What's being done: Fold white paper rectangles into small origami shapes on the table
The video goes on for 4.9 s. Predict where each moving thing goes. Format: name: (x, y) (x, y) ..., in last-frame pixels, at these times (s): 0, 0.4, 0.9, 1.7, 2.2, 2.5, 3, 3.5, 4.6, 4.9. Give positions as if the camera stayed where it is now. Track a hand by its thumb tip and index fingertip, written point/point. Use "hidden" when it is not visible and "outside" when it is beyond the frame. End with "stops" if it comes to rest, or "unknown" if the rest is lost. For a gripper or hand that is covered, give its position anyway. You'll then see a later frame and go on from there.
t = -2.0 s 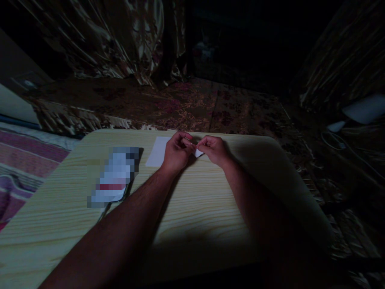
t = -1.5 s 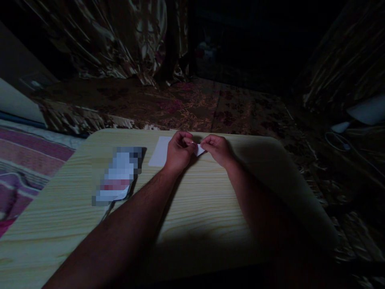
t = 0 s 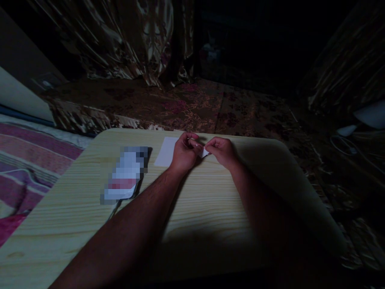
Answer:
right hand: (206, 147)/(207, 147) (206, 147)/(207, 147) (210, 140)/(211, 141) (207, 146)/(208, 141) (207, 144)/(209, 136) (206, 145)/(207, 144) (206, 145)/(207, 145) (206, 147)/(209, 146) (206, 144)/(207, 143) (205, 145)/(206, 144)

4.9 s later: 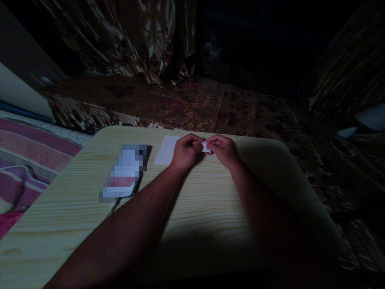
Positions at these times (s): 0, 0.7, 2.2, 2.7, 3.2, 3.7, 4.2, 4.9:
left hand: (203, 146)/(203, 143) (206, 145)/(202, 143) (205, 145)/(199, 138) (206, 146)/(200, 138) (206, 146)/(200, 139) (207, 147)/(200, 139) (207, 147)/(201, 139) (205, 146)/(199, 136)

